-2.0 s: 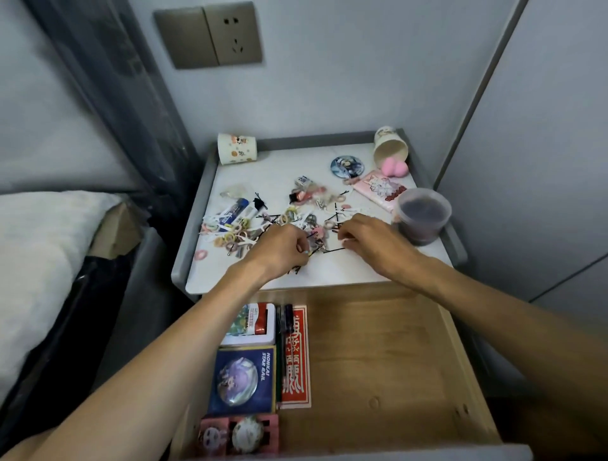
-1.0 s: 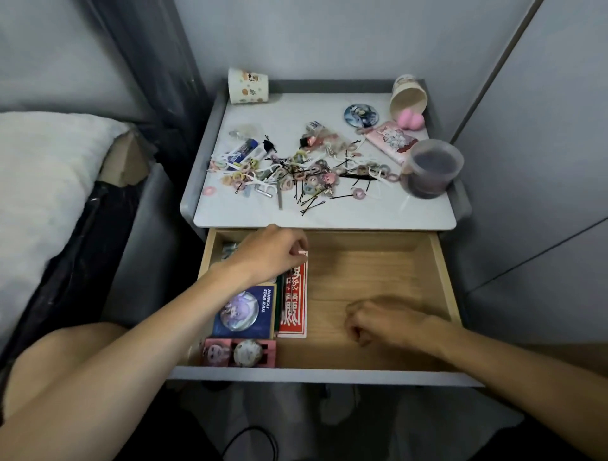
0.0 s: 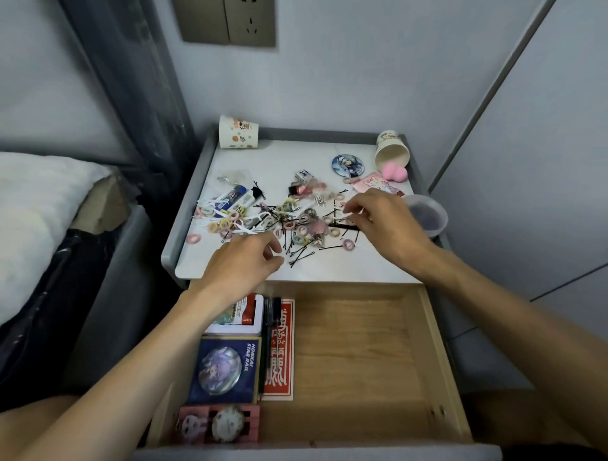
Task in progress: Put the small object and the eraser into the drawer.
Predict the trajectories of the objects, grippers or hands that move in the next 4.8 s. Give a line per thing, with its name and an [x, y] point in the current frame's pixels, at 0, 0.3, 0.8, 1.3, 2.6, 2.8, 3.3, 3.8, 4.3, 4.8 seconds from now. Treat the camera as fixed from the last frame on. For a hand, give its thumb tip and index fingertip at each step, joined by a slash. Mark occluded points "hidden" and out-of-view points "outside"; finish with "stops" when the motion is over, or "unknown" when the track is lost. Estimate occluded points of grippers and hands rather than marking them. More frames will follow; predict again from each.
round translucent plastic container: [427, 216] [411, 216] [423, 194] [414, 185] [248, 314] [236, 340] [217, 358] [215, 368] stops
round blue anime badge: [347, 165] [347, 165] [353, 166] [352, 147] [197, 266] [169, 273] [193, 287] [205, 304] [206, 352] [208, 358]
left hand: [280, 256]/[280, 250] [323, 197]/[326, 196] [356, 168]/[336, 148] [357, 146]/[345, 142] [189, 261]/[202, 265] [164, 267]/[167, 268] [183, 288]/[184, 276] [197, 306]/[200, 292] [161, 269]/[164, 269] [167, 267]/[170, 267]
right hand: [353, 216]/[346, 210] [392, 227]/[414, 191] [404, 205]/[442, 165] [393, 202]/[431, 156] [249, 320]/[248, 321] [230, 346]/[243, 345] [216, 365]/[220, 360] [189, 336]/[196, 272] [196, 390]/[191, 312] [200, 395]/[192, 326]

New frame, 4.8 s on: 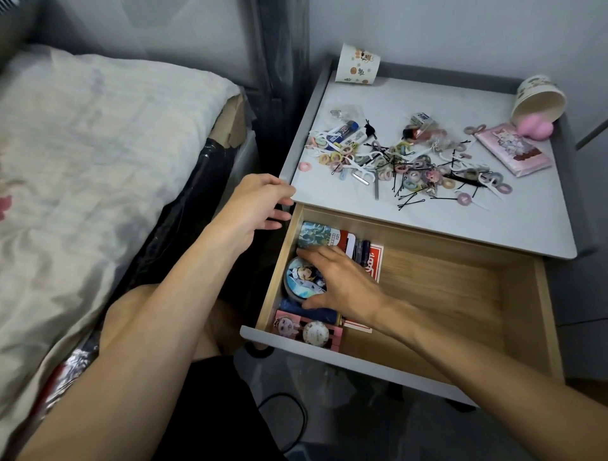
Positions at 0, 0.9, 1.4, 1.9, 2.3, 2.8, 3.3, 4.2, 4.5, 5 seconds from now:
blue lighter: [343, 132] [343, 132] [344, 137] [345, 141] [352, 150] [355, 161] [367, 248] [385, 232] [398, 223] [388, 264]
white lighter: [358, 137] [358, 137] [372, 126] [368, 87] [356, 115] [359, 125] [402, 198] [345, 192] [342, 195] [335, 191]
red lighter: [415, 133] [415, 133] [415, 133] [415, 133] [425, 119] [440, 99] [432, 223] [367, 173] [360, 193] [353, 189]
left hand: [293, 186]/[293, 187] [362, 135]/[347, 123] [374, 130]/[366, 120] [374, 87]/[370, 92] [373, 109]/[371, 108] [376, 118]/[373, 118] [437, 217]/[427, 226] [376, 169]/[374, 170] [371, 192]/[370, 195] [364, 199]/[360, 195]
right hand: [301, 304]/[298, 246] [422, 174]/[417, 161] [465, 142]/[459, 137] [417, 126]/[419, 119] [423, 128]/[407, 112] [435, 89]/[429, 82] [443, 199]/[439, 197] [394, 251]/[393, 255] [408, 241]/[397, 244] [389, 276]/[388, 282]

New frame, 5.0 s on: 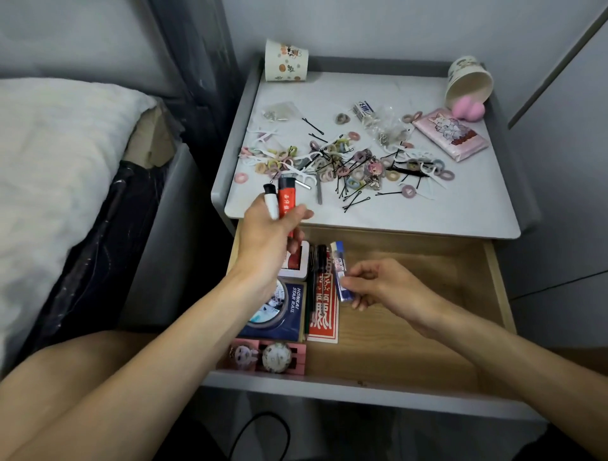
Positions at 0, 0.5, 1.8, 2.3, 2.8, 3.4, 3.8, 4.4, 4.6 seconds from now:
white lighter: [272, 202] [256, 200] [305, 227] [288, 225] [311, 231] [359, 277] [358, 268] stops
red lighter: [287, 200] [272, 201] [357, 264] [347, 268] stops
left hand: [300, 208]/[297, 204] [279, 195]/[282, 196] [320, 217]/[324, 238] [286, 202]/[307, 211] [309, 227]/[311, 225] [288, 234]/[278, 240] [272, 244]/[258, 243] [270, 242]/[261, 244] [287, 230]/[275, 233]
right hand: [341, 284]/[342, 291] [333, 276]/[338, 275] [355, 242]/[348, 263] [347, 272]/[349, 270] [345, 270]/[354, 275] [355, 277]/[353, 280] [354, 269]/[358, 276] [369, 266]/[367, 263] [383, 259]/[372, 257]

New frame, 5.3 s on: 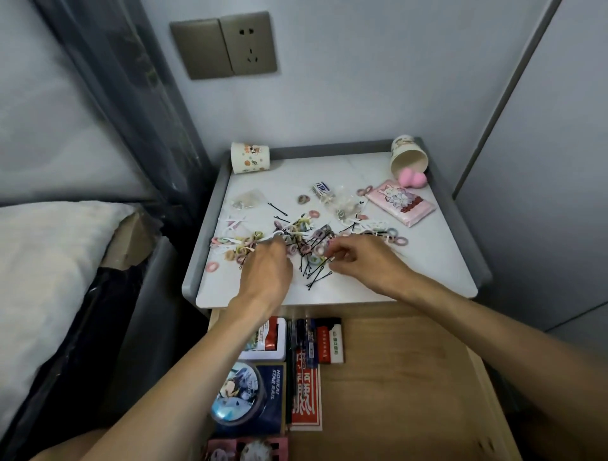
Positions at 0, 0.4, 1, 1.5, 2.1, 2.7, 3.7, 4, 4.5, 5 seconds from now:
silver hex key: hidden hidden [249, 243] [216, 222] [243, 239] [250, 248] [254, 237] [248, 235] [249, 234] [249, 229]
silver hex key: [270, 276] [270, 276] [270, 276] [270, 245] [270, 209] [246, 244] [248, 248] [243, 245] [249, 240] [250, 232]
left hand: [277, 259]/[282, 253] [268, 250]/[272, 238] [241, 242]/[243, 237] [223, 231]/[219, 217] [240, 229]/[243, 227] [257, 228]/[258, 223] [252, 235]/[255, 241] [250, 236]/[251, 242] [239, 227]/[240, 233] [238, 221]/[241, 228]
right hand: [329, 265]/[326, 257] [334, 251]/[329, 244] [271, 256]/[272, 249] [277, 240]/[273, 239] [303, 190]/[289, 195] [263, 234]/[261, 244] [268, 252]/[264, 255] [261, 247]/[260, 249] [260, 213]/[265, 220] [315, 173]/[318, 178]

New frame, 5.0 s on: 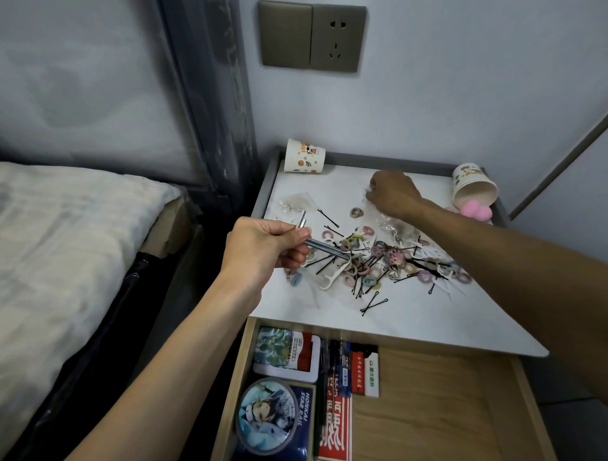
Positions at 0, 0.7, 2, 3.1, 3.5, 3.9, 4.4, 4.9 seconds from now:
silver hex key: [315, 242] [369, 362] [388, 370] [382, 365] stops
silver hex key: [330, 250] [380, 374] [393, 377] [384, 368] [384, 368] [384, 368] hidden hidden
white eraser with blue lettering: hidden [435, 392] hidden [403, 370] [400, 373] [391, 367] [393, 373] [397, 372]
left hand: [307, 232]/[307, 239] [366, 354]/[362, 354] [296, 353]/[275, 350] [294, 351]/[277, 335] [294, 350]/[276, 340] [295, 349]/[278, 340] [305, 340]/[293, 328] [410, 280]/[405, 263]
right hand: [375, 187]/[379, 195] [391, 391]/[387, 396] [389, 388]/[388, 397] [390, 377]/[395, 355] [403, 386]/[409, 377] [388, 373]/[393, 378] [398, 377]/[399, 367] [472, 253]/[470, 243]

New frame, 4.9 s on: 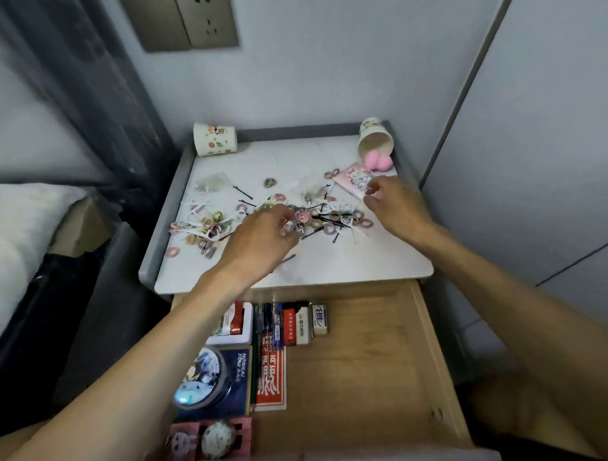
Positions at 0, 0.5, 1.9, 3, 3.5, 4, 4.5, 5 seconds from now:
pink tissue pack: [359, 180] [367, 186] [360, 247] [359, 248] [365, 237] [350, 250] [371, 355] [361, 329]
pink squishy toy: [377, 161] [377, 161] [345, 228] [353, 236] [357, 227] [354, 239] [372, 336] hidden
pair of cartoon character hair clips: [300, 218] [300, 218] [300, 218] [300, 218] [307, 213] [289, 189] [282, 337] [291, 322]
left hand: [298, 228]/[297, 215] [361, 151]/[373, 142] [348, 216]/[341, 219] [273, 224]/[263, 211] [307, 203]/[295, 197] [294, 187]/[289, 183] [285, 339]/[294, 328] [292, 319]/[297, 310]
right hand: [366, 197]/[368, 188] [375, 198]/[389, 169] [355, 226]/[340, 218] [345, 234]/[352, 224] [352, 222]/[359, 213] [344, 239]/[346, 226] [360, 336]/[356, 323] [365, 326]/[374, 309]

